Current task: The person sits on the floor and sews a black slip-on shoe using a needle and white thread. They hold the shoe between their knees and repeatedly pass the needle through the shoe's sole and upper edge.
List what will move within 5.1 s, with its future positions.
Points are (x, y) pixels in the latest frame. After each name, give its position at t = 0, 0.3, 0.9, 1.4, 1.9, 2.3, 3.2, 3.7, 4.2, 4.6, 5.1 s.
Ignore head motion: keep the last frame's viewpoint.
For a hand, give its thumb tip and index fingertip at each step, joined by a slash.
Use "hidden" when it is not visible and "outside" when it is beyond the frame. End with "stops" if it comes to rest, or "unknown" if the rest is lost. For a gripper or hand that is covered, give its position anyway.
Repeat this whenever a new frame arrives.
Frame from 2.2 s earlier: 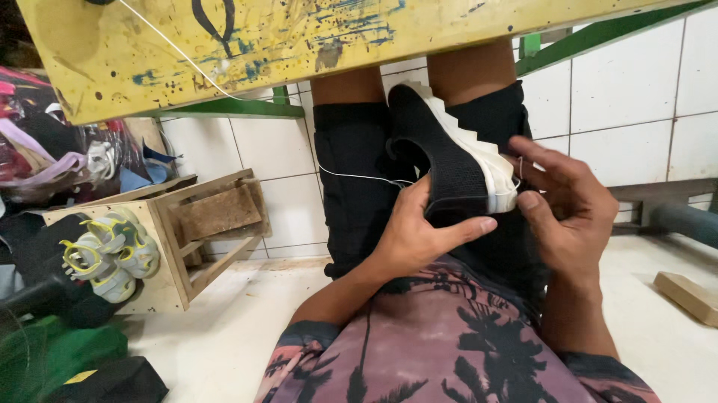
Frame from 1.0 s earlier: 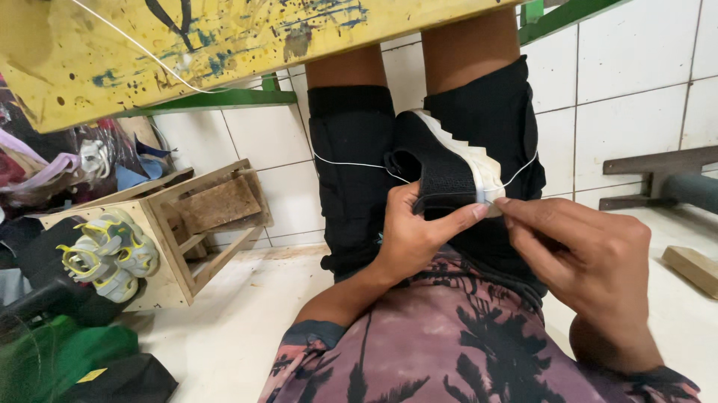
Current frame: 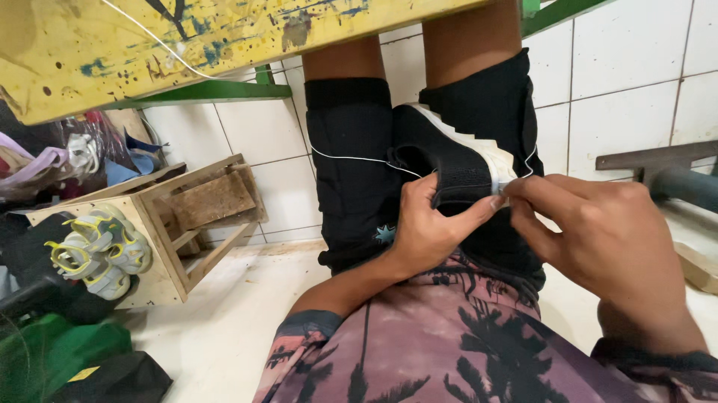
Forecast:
black slip-on shoe with white sole: (453, 158) (451, 157) (477, 163) (478, 158) (478, 164) (473, 164) (461, 158) (456, 162) (461, 174) (452, 169) (458, 174)
sewing needle tool: (503, 196) (502, 193) (553, 187) (548, 179) (550, 181) (549, 187) (546, 205) (550, 215) (532, 163) (577, 135) hidden
white thread: (388, 163) (388, 163) (389, 165) (391, 179) (394, 183) (393, 186) (393, 179) (391, 179) (390, 188) (394, 175) (386, 175)
left hand: (499, 196)/(481, 199) (499, 197)/(470, 208) (454, 185)/(460, 174) (442, 193)/(463, 194) (484, 187)/(464, 212) (479, 200)/(454, 220) (515, 197)/(484, 182) (506, 194)/(481, 174) (496, 218)/(487, 169) (423, 201)/(450, 158) (442, 178)/(460, 184)
right hand: (523, 197)/(521, 201) (512, 193)/(527, 198) (569, 190)/(576, 187) (567, 194)/(574, 179) (569, 194)/(582, 191) (559, 180)/(559, 195) (594, 223)/(580, 225) (575, 222)/(561, 238) (539, 172)/(535, 167) (574, 168)/(582, 173) (498, 210)/(523, 169)

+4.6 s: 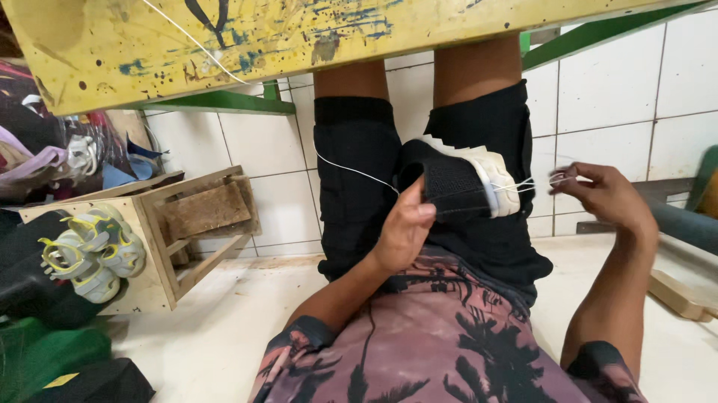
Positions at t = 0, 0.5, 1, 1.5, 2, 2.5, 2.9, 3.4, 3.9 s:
sewing needle tool: (565, 161) hidden hidden hidden hidden hidden (607, 172) (505, 205) (501, 204)
white thread: (396, 190) (396, 183) (395, 191) (392, 168) (399, 176) (399, 177) (400, 173) (406, 176) (406, 176)
left hand: (431, 207)/(455, 170) (446, 189)/(462, 195) (364, 174)/(369, 177) (465, 197)/(470, 194) (475, 204)/(472, 206) (464, 195)/(463, 211) (450, 209)/(454, 201) (494, 209)/(483, 206) (492, 209)/(483, 204)
right hand: (563, 191)/(570, 196) (499, 217)/(520, 183) (490, 197)/(540, 230) (489, 214)/(525, 180) (489, 220)/(516, 215) (488, 216)/(513, 213) (591, 176)/(590, 140) (525, 217)/(517, 206) (525, 216)/(511, 208)

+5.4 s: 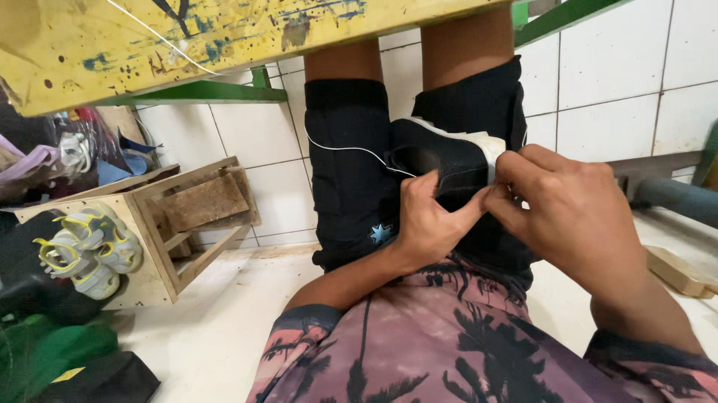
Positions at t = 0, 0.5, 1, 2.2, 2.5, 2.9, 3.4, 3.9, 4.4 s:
black slip-on shoe with white sole: (448, 158) (454, 158) (464, 154) (461, 156) (462, 155) (464, 158) (457, 156) (456, 165) (451, 160)
sewing needle tool: hidden hidden (516, 177) (516, 178) (520, 180) (595, 183) (540, 189) (528, 172) (527, 164)
white thread: (387, 167) (387, 167) (379, 141) (386, 159) (386, 158) (389, 153) (388, 149) (383, 165) (389, 152)
left hand: (492, 185)/(458, 202) (492, 186)/(446, 202) (447, 178)/(449, 175) (464, 181)/(476, 174) (472, 178)/(482, 166) (505, 200)/(488, 175) (499, 186)/(472, 156) (498, 194)/(474, 152) (467, 185)/(460, 152)
right hand: (499, 184)/(514, 185) (511, 181)/(522, 183) (527, 191)/(543, 186) (524, 186)/(541, 183) (525, 168)/(561, 194) (622, 172)/(608, 177) (566, 186)/(553, 202) (551, 177)/(550, 171) (553, 194)/(574, 205)

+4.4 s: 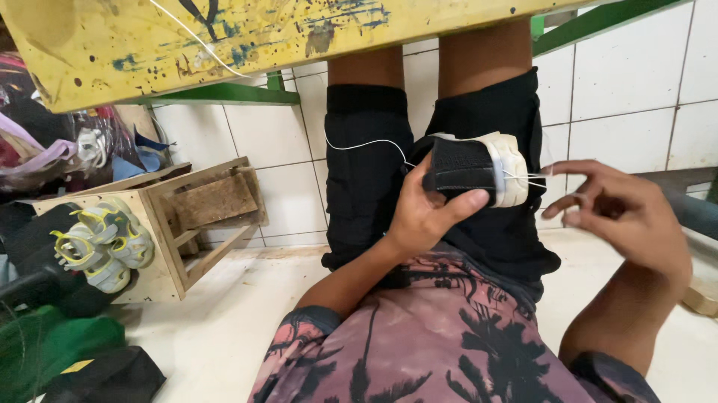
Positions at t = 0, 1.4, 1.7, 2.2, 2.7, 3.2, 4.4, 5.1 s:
black slip-on shoe with white sole: (467, 170) (472, 155) (471, 163) (466, 163) (462, 167) (458, 169) (464, 169) (466, 168)
sewing needle tool: (541, 176) hidden hidden hidden hidden (628, 158) (508, 194) (525, 187)
left hand: (482, 195)/(475, 162) (455, 181)/(462, 173) (465, 186)/(467, 179) (469, 178)/(470, 191) (465, 181)/(471, 191) (464, 203)/(452, 192) (497, 198)/(488, 184) (510, 192)/(494, 187)
right hand: (567, 206)/(588, 218) (493, 184)/(492, 172) (480, 198)/(526, 190) (485, 193)/(518, 196) (483, 197)/(512, 199) (611, 168)/(607, 129) (536, 207)/(519, 198) (523, 187)/(542, 194)

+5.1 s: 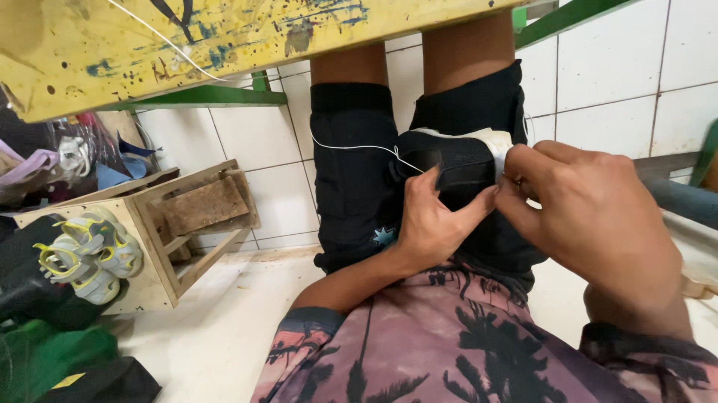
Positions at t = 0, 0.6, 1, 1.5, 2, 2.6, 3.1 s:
black slip-on shoe with white sole: (454, 163) (473, 161) (475, 158) (472, 162) (472, 163) (476, 149) (455, 166)
sewing needle tool: (513, 181) (525, 175) (529, 168) (525, 174) hidden hidden (638, 157)
white thread: (396, 152) (390, 143) (386, 153) (393, 160) (395, 161) (390, 160) (369, 165)
left hand: (498, 187)/(482, 182) (451, 186)/(449, 183) (422, 167)/(433, 170) (476, 173)/(484, 165) (479, 183)/(485, 182) (462, 165)/(482, 150) (491, 190)/(489, 167)
right hand: (511, 182)/(530, 188) (538, 183)/(545, 180) (543, 184)/(557, 169) (539, 185)/(553, 181) (538, 191)/(555, 191) (537, 153)/(583, 193) (642, 154)/(648, 156)

